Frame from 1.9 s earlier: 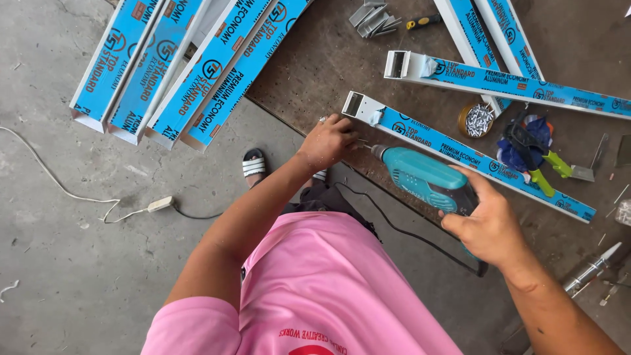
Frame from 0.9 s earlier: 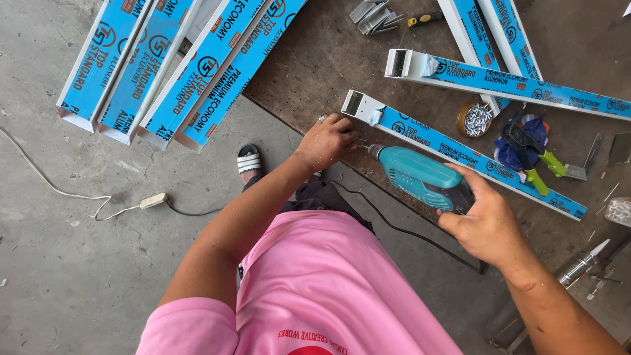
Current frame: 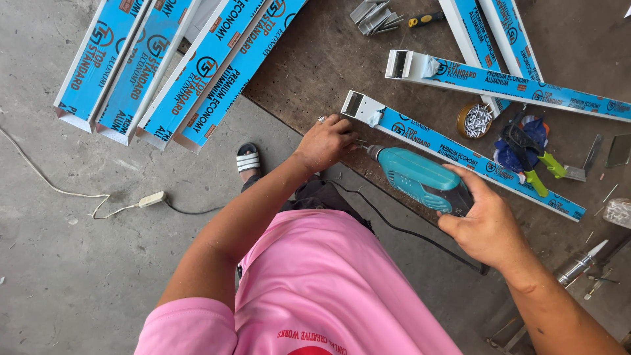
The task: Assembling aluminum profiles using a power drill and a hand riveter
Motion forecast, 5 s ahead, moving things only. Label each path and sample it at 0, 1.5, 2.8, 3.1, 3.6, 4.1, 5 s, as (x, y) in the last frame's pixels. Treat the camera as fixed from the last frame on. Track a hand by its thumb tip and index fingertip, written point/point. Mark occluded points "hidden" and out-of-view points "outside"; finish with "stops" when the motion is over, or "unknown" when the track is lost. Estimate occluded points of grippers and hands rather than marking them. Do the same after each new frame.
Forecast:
teal power drill: (420, 179) (421, 169) (490, 192) (465, 197) (428, 184) (414, 180) (407, 179)
left hand: (355, 146)/(355, 138) (349, 143)/(353, 140) (315, 134)/(320, 128) (342, 160)/(344, 157) (335, 149)/(340, 148) (336, 147)/(337, 150) (337, 144)/(335, 150)
right hand: (446, 215)/(443, 167) (458, 206)/(439, 152) (515, 238)/(518, 182) (492, 235)/(480, 188) (461, 223)/(444, 172) (446, 215)/(430, 163) (444, 216)/(427, 164)

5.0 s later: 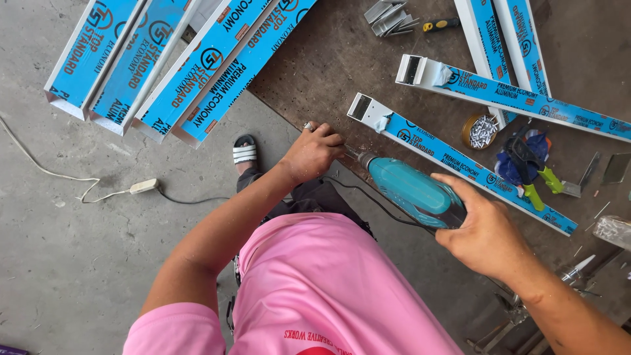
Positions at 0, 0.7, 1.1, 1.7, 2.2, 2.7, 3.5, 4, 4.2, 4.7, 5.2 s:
teal power drill: (412, 192) (323, 119) (278, 103) hidden outside (622, 299) (533, 293) stops
hand riveter with green handles: (530, 170) (530, 170) (530, 170) (530, 170) (530, 170) (530, 170) (549, 184) (452, 149) (453, 151) (427, 155) (419, 149)
small aluminum bracket: hidden hidden hidden hidden (278, 124) (315, 130) (368, 104) (363, 103) (366, 106) (366, 102) (365, 100)
left hand: (340, 148)/(338, 153) (339, 147)/(335, 155) (338, 150)/(336, 156) (337, 148)/(337, 153) (277, 136)/(277, 134) (322, 116)/(328, 131) (365, 110)/(362, 113) (365, 115)/(359, 113) (373, 118)/(365, 113) stops
right hand: (447, 232)/(432, 177) (428, 237)/(415, 172) (448, 217)/(432, 162) (445, 224)/(424, 167) (532, 350)/(529, 297) (473, 229)/(514, 235) (543, 190)/(547, 174) (449, 160)/(434, 142) (447, 163)/(431, 146) (416, 168)/(408, 158) (412, 161)/(414, 159)

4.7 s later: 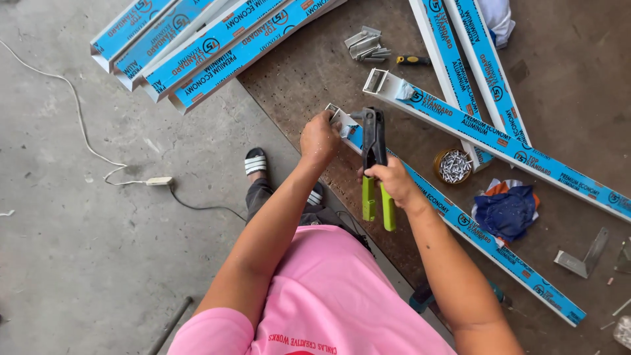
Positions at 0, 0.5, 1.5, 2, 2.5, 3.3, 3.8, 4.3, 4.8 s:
hand riveter with green handles: (376, 163) (372, 160) (375, 153) (376, 153) (385, 155) (377, 156) (394, 168) (439, 329) (475, 322)
left hand: (339, 126)/(334, 119) (340, 125)/(334, 121) (346, 129)/(340, 120) (344, 130)/(338, 124) (343, 128)/(336, 126) (343, 129)/(338, 124) (346, 127)/(339, 122) (444, 166)/(445, 166) (472, 165)/(466, 164)
right hand: (361, 172)/(358, 163) (363, 169)/(366, 169) (356, 161)/(369, 155) (359, 160)/(376, 159) (365, 162)/(395, 163) (359, 158)/(375, 158) (374, 170)/(386, 185) (438, 345)/outside (470, 317)/(463, 299)

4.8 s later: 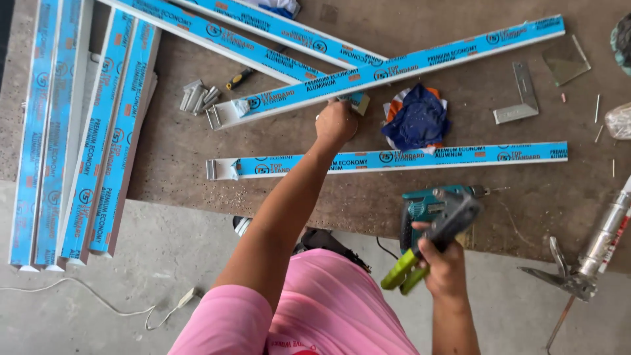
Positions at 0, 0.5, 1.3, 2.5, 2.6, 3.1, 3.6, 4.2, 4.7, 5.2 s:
hand riveter with green handles: (436, 240) (367, 198) (282, 200) (268, 176) (273, 175) (275, 173) (275, 170) (274, 169) (269, 172) (246, 199)
left hand: (351, 113)/(351, 113) (330, 144)/(332, 140) (236, 177)/(240, 175) (238, 178)/(228, 178) (238, 178)/(229, 178) (237, 178)/(229, 177) (235, 177)/(230, 178) (237, 177)/(230, 178) (236, 175)/(226, 178) (237, 179)/(246, 191)
right hand: (422, 240)/(416, 227) (356, 198)/(352, 201) (274, 228)/(268, 212) (256, 195)/(283, 180) (255, 195)/(272, 180) (262, 188)/(287, 169) (270, 186)/(289, 167) (262, 190)/(273, 170) (249, 194)/(270, 178) (346, 144)/(357, 131)

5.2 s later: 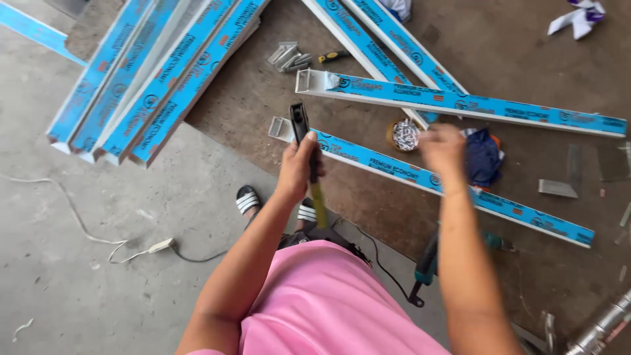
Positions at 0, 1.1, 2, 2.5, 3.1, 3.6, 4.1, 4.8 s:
hand riveter with green handles: (309, 158) (126, 220) (324, 190) (353, 196) stops
aluminum profile with blue film: (430, 181) (430, 181) (430, 181) (551, 227) (501, 134) (303, 127) (140, 66) outside
blue and orange cloth: (481, 158) (168, 199) (506, 258) (509, 277) stops
left hand: (316, 135)/(315, 150) (132, 225)/(140, 212) (341, 212)/(340, 192) (369, 213)/(367, 190) (311, 177)/(313, 116) (277, 138)/(286, 111) (281, 140)/(285, 113) (276, 136)/(282, 113)
right hand: (415, 147)/(428, 140) (162, 178)/(155, 173) (521, 266)/(531, 262) (438, 189)/(447, 164) outside (409, 166)/(416, 167) (273, 129)/(280, 127) (272, 125)/(278, 124)

